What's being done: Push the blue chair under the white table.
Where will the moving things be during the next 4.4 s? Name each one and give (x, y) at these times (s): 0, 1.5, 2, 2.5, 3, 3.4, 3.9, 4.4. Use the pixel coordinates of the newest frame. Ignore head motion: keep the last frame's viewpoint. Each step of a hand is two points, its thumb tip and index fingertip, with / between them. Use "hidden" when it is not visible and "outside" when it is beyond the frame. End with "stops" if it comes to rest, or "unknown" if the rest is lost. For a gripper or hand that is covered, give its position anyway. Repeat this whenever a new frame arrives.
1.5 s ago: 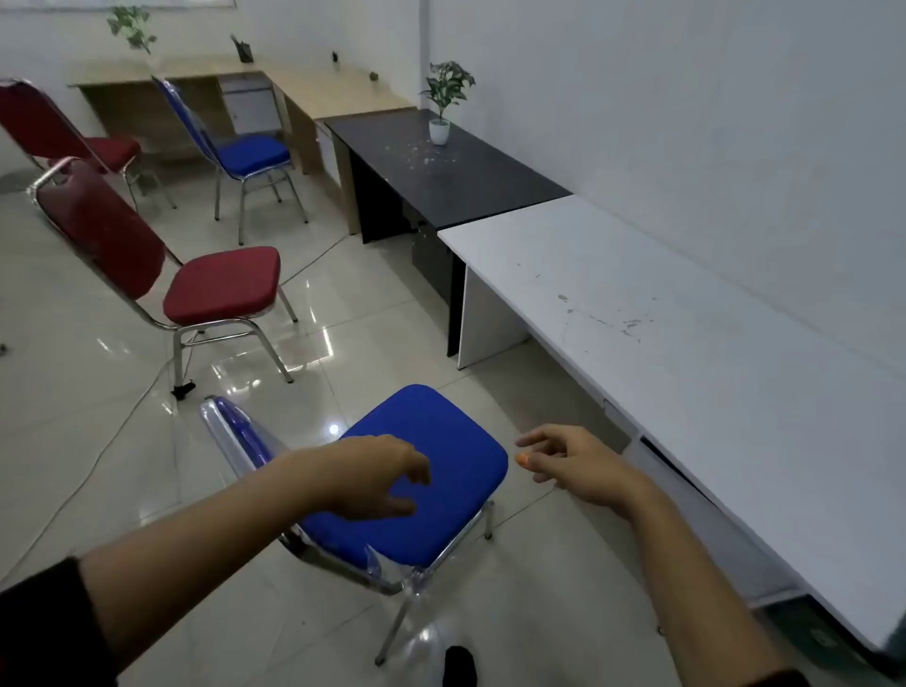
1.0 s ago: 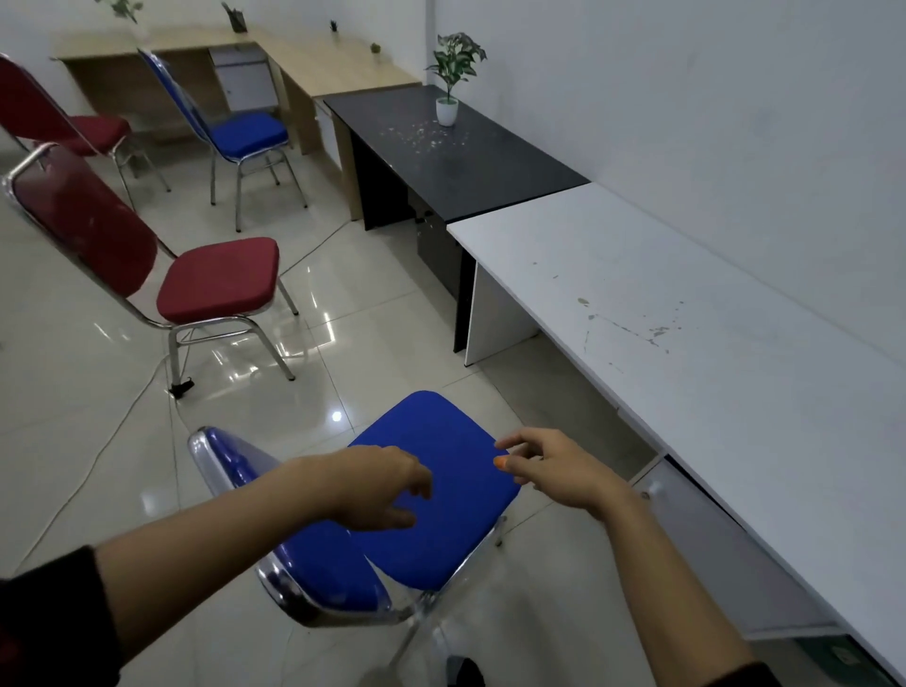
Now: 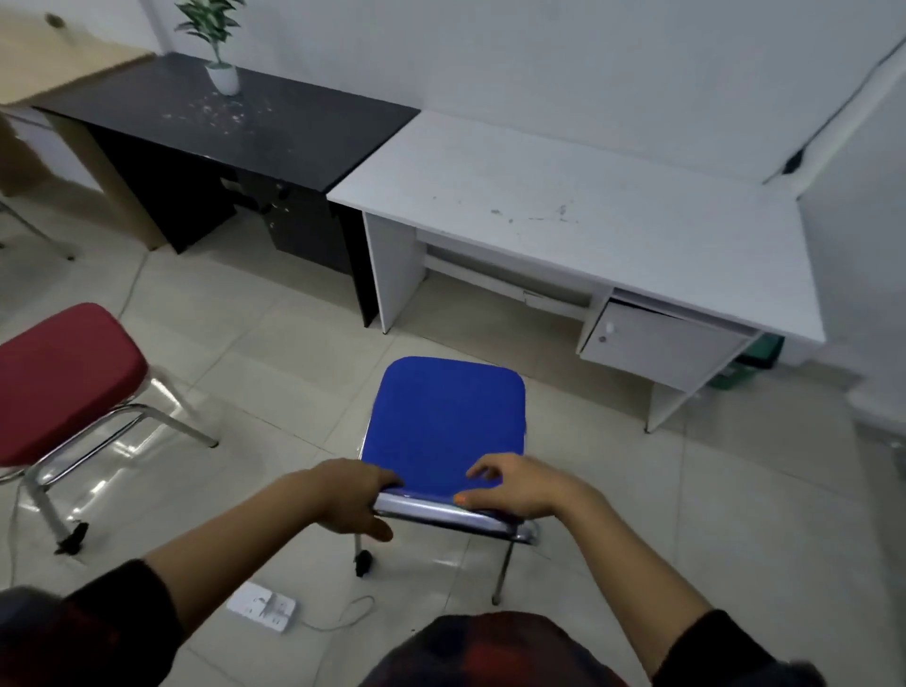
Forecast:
blue padded chair with chrome frame: (442, 460) (432, 439) (425, 419) (417, 393) (412, 369) (412, 365) (432, 349) (438, 338)
left hand: (393, 537)/(401, 491) (375, 471)/(377, 457) (358, 436)/(350, 420) (342, 394)/(332, 374) (337, 349)/(336, 329) (334, 341)/(333, 322) (368, 326)/(361, 311) (382, 312)/(377, 298)
right hand: (451, 490)/(464, 480) (441, 491)/(448, 470) (418, 460)/(425, 443) (385, 419)/(399, 410) (360, 374)/(380, 360) (358, 365)/(375, 351) (396, 347)/(408, 335) (410, 329)/(422, 320)

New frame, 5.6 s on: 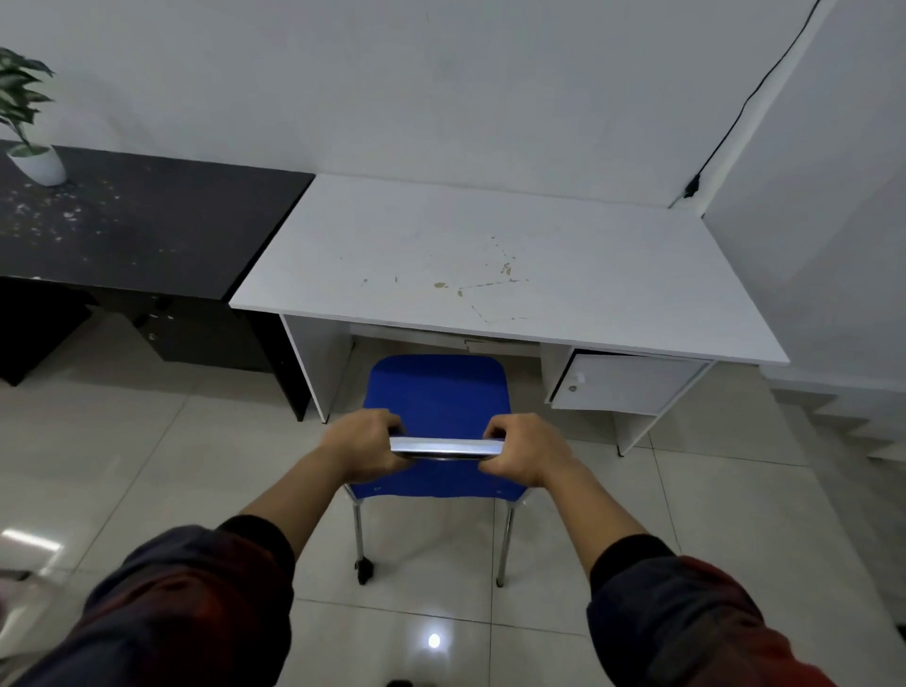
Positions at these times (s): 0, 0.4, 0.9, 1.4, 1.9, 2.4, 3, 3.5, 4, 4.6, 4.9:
blue padded chair with chrome frame: (439, 432) (410, 412) (366, 385) (368, 396) (397, 382) (416, 368) (408, 380) (413, 388) (402, 380) (401, 361) (397, 360)
left hand: (417, 453)/(405, 438) (376, 428)/(371, 415) (333, 393)/(329, 383) (340, 408)/(342, 394) (387, 403)/(392, 387) (399, 380)/(403, 369) (362, 392)/(396, 383) (364, 399)/(388, 396) (354, 386)/(377, 375) (367, 364)/(372, 357) (378, 374)/(376, 364)
right hand: (482, 464)/(485, 446) (439, 446)/(446, 429) (395, 411)/(408, 398) (398, 432)/(402, 417) (454, 414)/(459, 402) (473, 391)/(475, 378) (454, 411)/(463, 401) (454, 413)/(460, 401) (437, 405)/(443, 394) (434, 383)/(448, 374) (434, 383)/(444, 375)

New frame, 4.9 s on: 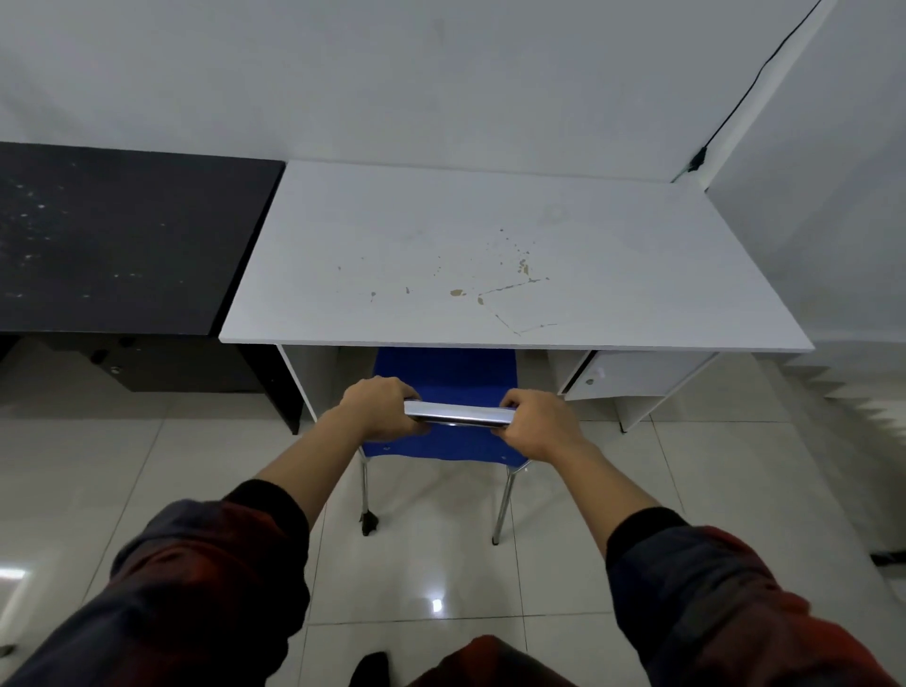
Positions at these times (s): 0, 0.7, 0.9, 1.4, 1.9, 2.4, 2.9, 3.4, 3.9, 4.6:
blue padded chair with chrome frame: (447, 404) (456, 380) (466, 377) (474, 391) (462, 382) (458, 371) (457, 374) (457, 381) (444, 388) (450, 399)
left hand: (431, 425)/(421, 408) (422, 372)/(423, 361) (434, 367)/(435, 358) (441, 396)/(442, 378) (426, 381)/(443, 361) (418, 359)/(429, 354) (417, 361)/(428, 354) (411, 368)/(424, 358) (385, 385)/(394, 346) (404, 431)/(377, 386)
right hand: (493, 427)/(501, 415) (505, 380)/(504, 371) (517, 375)/(514, 366) (524, 394)/(523, 383) (517, 403)/(512, 389) (498, 365)/(497, 362) (491, 367)/(493, 362) (492, 369)/(492, 366) (507, 376)/(501, 359) (499, 384)/(506, 351)

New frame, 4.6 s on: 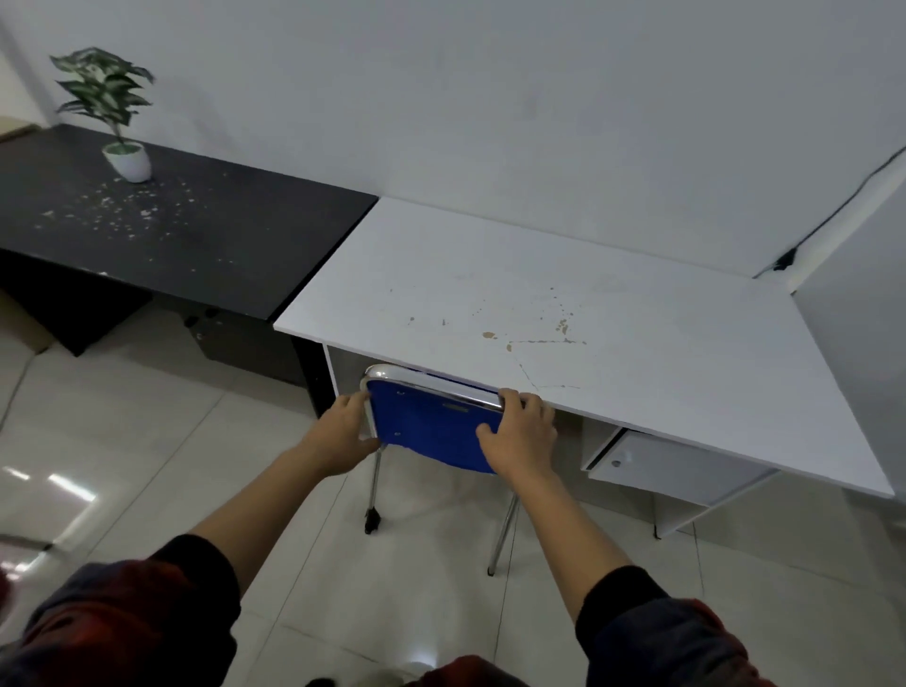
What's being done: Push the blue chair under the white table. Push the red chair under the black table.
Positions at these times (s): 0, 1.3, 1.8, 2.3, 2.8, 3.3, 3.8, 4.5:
blue padded chair with chrome frame: (436, 425) (290, 492) stops
left hand: (383, 442)/(373, 394) outside outside outside unknown
right hand: (484, 422)/(502, 393) outside outside outside outside unknown

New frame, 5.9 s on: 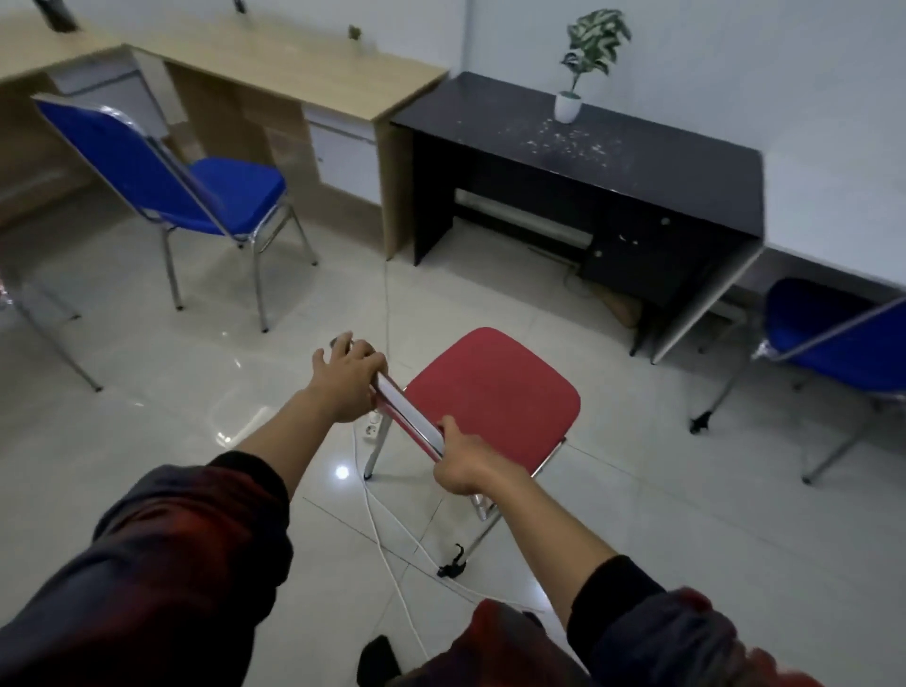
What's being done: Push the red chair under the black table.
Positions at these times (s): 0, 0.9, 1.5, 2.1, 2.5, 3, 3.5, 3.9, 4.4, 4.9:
red padded chair with chrome frame: (460, 418) (489, 388) (495, 378) (495, 353) (501, 354) (485, 335) (470, 317) (472, 313) (495, 305) (487, 289)
left hand: (378, 403)/(381, 370) (430, 381)/(435, 345) (440, 349)/(447, 347) (470, 324)/(465, 306) (492, 324)/(485, 319) (462, 281)/(457, 276) (417, 251)/(417, 246) (416, 246)/(415, 243) (463, 241)/(462, 240) (460, 221)/(458, 217)
right hand: (445, 468)/(438, 421) (529, 421)/(514, 405) (510, 382)/(525, 380) (536, 340)/(531, 330) (552, 339)/(550, 328) (512, 299)/(513, 294) (446, 269)/(463, 270) (447, 263)/(456, 264) (500, 253)/(505, 253) (495, 232)/(502, 234)

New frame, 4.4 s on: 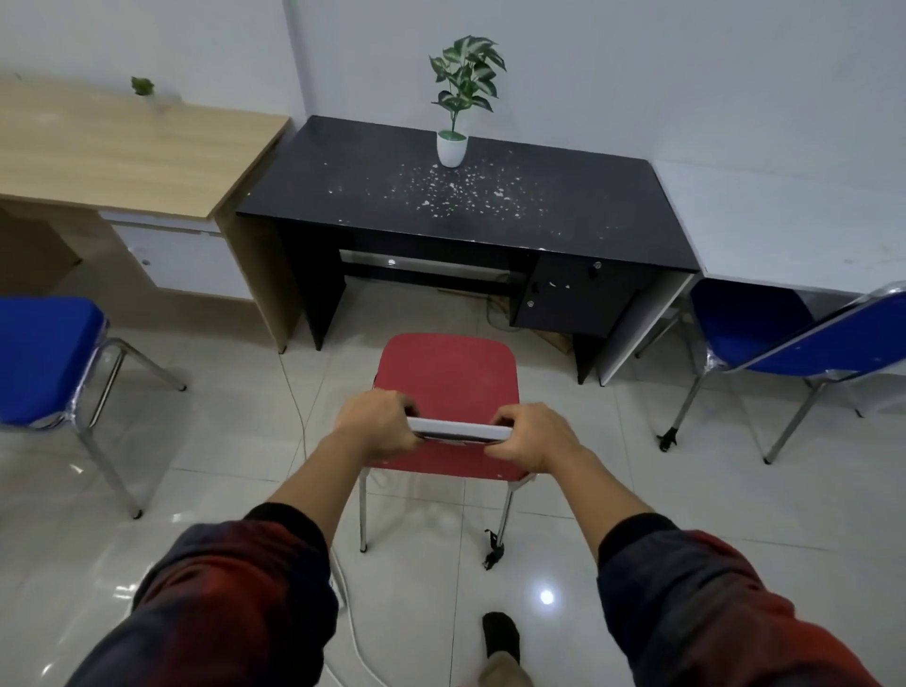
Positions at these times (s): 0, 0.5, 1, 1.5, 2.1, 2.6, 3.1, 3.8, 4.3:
red padded chair with chrome frame: (447, 415) (451, 375) (492, 375) (482, 343) (423, 318) (376, 304) (382, 297) (432, 276) (443, 259)
left hand: (421, 433)/(416, 423) (402, 391)/(394, 379) (451, 398)/(431, 391) (447, 352)/(435, 352) (379, 335)/(374, 328) (333, 313)/(329, 306) (355, 302)/(348, 301) (419, 294)/(412, 287) (399, 270)/(408, 265)
right hand: (486, 450)/(487, 436) (462, 404)/(467, 396) (513, 403)/(510, 394) (511, 355)/(513, 349) (430, 342)/(442, 336) (382, 325)/(395, 324) (409, 317)/(415, 314) (469, 291)/(480, 287) (462, 267)/(477, 265)

